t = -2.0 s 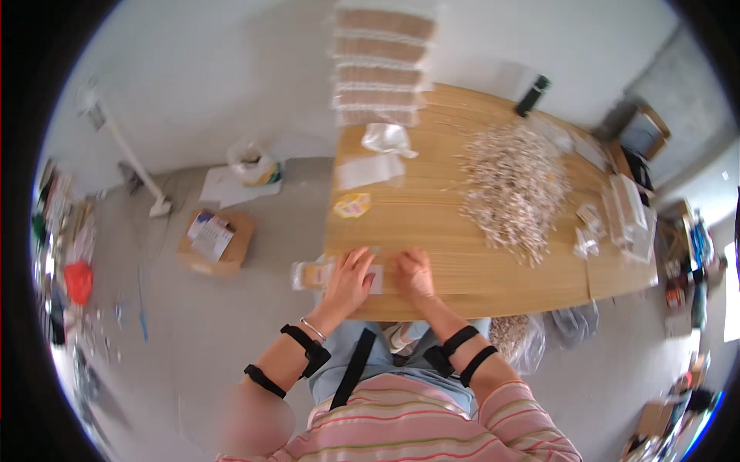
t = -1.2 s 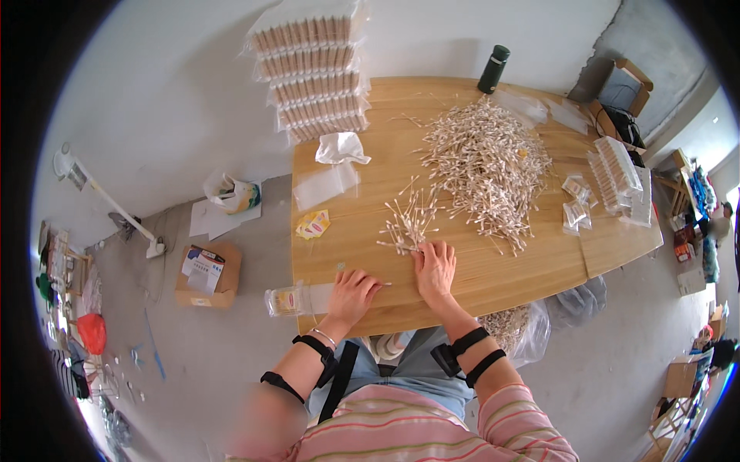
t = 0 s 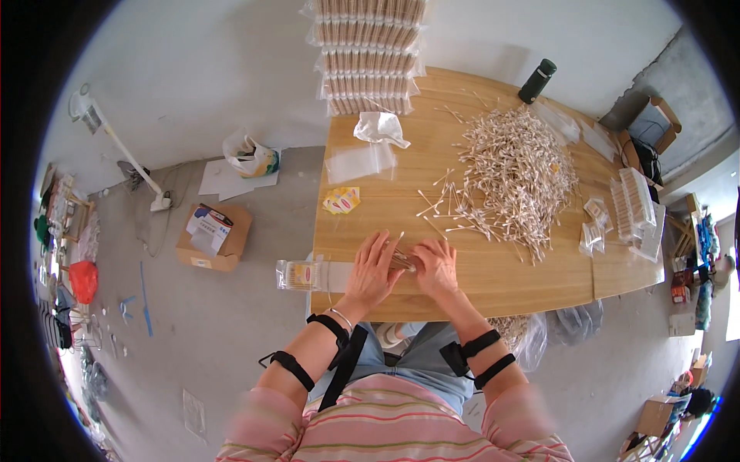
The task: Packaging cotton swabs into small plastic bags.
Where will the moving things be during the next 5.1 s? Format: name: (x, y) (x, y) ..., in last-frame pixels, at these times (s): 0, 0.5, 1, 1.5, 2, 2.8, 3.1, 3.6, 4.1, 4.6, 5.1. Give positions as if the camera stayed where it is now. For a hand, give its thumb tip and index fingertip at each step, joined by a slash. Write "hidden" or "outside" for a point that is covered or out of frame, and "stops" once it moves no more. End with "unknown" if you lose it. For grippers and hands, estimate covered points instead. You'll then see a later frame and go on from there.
bunch of cotton swabs: (402, 261) (405, 261) (407, 267) (406, 264) (412, 266) (408, 263) (406, 264) (402, 258) (406, 259) (404, 258) (405, 243)
left hand: (400, 267)/(396, 241) (399, 269)/(397, 252) (400, 272)/(401, 266) (400, 270)/(401, 255) (398, 271)/(400, 256) (399, 267)/(401, 247) (397, 269)/(399, 249) (399, 268)/(397, 244) (399, 268)/(399, 246) (400, 270)/(399, 245) (417, 259)/(405, 222)
right hand: (418, 258)/(413, 251) (434, 258)/(435, 255) (425, 236)/(426, 231) (424, 240)/(423, 234) (433, 213)/(435, 206) (457, 243)/(458, 237) (451, 249)/(453, 241) (413, 247)/(410, 239) (448, 243)/(447, 238) (421, 244)/(424, 228) (432, 250)/(437, 232)

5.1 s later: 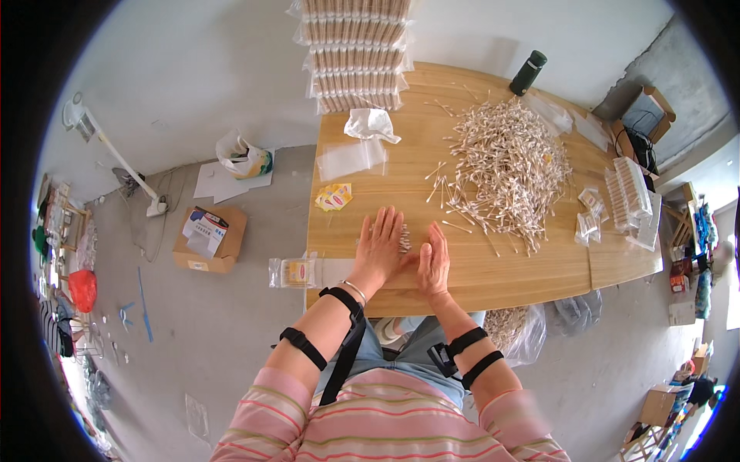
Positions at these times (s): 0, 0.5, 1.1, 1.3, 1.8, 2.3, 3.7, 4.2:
bunch of cotton swabs: (400, 238) (399, 263) (384, 267) (387, 251) stops
left hand: (412, 254)/(399, 217) (396, 269)/(387, 237) (362, 257)/(357, 237) (364, 256)/(359, 236) (364, 257)/(358, 236) (363, 258)/(356, 237) (357, 238)/(359, 221) (348, 243)/(350, 224)
right hand: (426, 244)/(431, 226) (414, 251)/(425, 229) (377, 296)/(379, 259) (379, 278)/(383, 240) (385, 290)/(387, 251) (381, 276)/(389, 238) (397, 251)/(403, 227) (386, 286)/(396, 250)

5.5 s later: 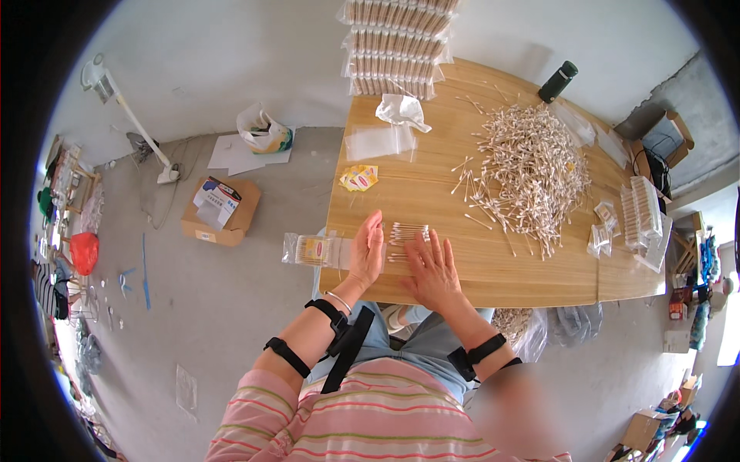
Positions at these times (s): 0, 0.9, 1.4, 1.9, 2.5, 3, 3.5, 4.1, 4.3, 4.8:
single cotton swab: hidden (410, 256) (439, 233) (534, 310) hidden hidden hidden hidden hidden hidden
right hand: (402, 279)/(410, 243) (415, 254)/(420, 247) (442, 238)/(442, 231) (528, 310)/(534, 306) (417, 232)/(413, 221) (419, 237)/(428, 214) (420, 242)/(436, 215) (382, 277)/(399, 237) (383, 277)/(399, 236) (410, 252)/(426, 221)

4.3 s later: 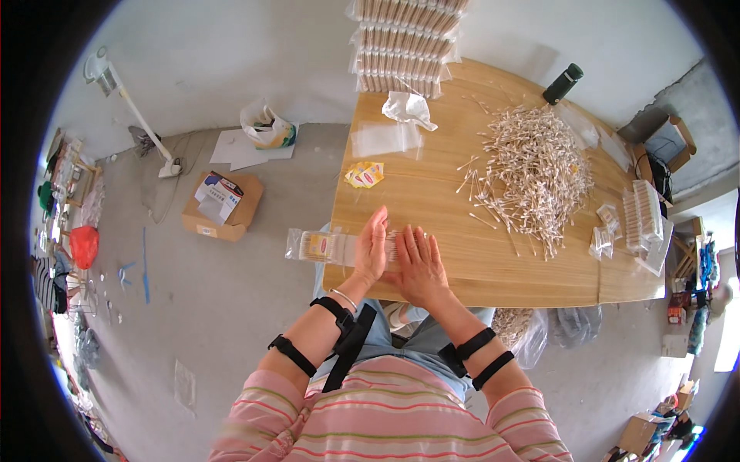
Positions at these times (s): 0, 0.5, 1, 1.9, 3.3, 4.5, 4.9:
left hand: (378, 223)/(382, 208) (377, 222)/(381, 208) (387, 225)/(388, 208) (374, 223)/(384, 209) (372, 229)/(380, 211) (370, 229)/(376, 212) (363, 224)/(375, 210)
right hand: (386, 275)/(402, 234) (413, 250)/(430, 219) (425, 240)/(434, 221) (387, 270)/(403, 233) (412, 237)/(422, 214) (409, 256)/(423, 225) (384, 277)/(407, 233)

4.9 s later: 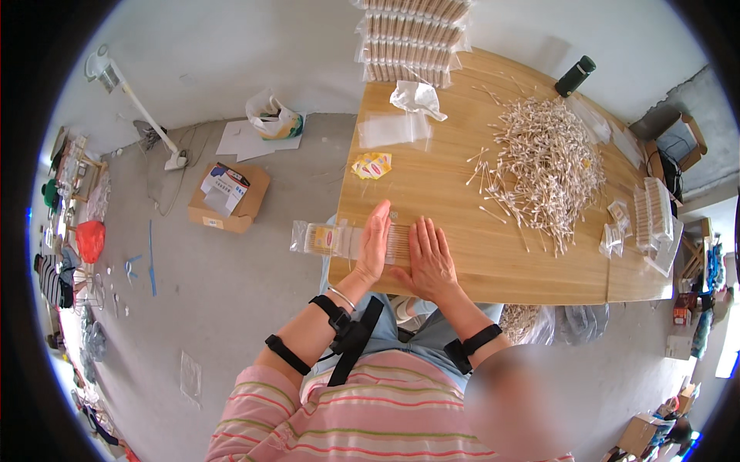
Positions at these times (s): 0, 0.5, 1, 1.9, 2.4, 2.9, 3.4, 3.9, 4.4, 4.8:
single cotton swab: hidden hidden hidden hidden hidden hidden hidden hidden (398, 220) (403, 195)
left hand: (371, 217)/(384, 202) (402, 290)/(401, 255) (407, 290)/(401, 250) (412, 286)/(400, 244) (416, 281)/(401, 239) (417, 275)/(397, 234) (417, 266)/(398, 229) (415, 265)/(399, 228) (399, 219)/(394, 210) (391, 232)/(388, 213)

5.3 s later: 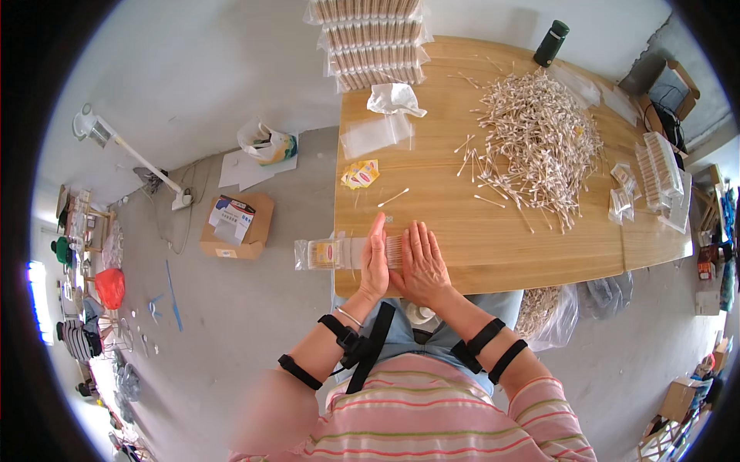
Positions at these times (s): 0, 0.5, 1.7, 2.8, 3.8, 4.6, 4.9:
bunch of cotton swabs: (397, 252) (391, 252) (373, 253) (368, 251) (375, 250) (371, 252) (369, 252)
right hand: (389, 272)/(408, 232) (387, 269)/(404, 231) (369, 269)/(382, 234) (364, 271)/(374, 232) (386, 244)/(389, 212) (368, 275)/(380, 235) (368, 276)/(379, 237)

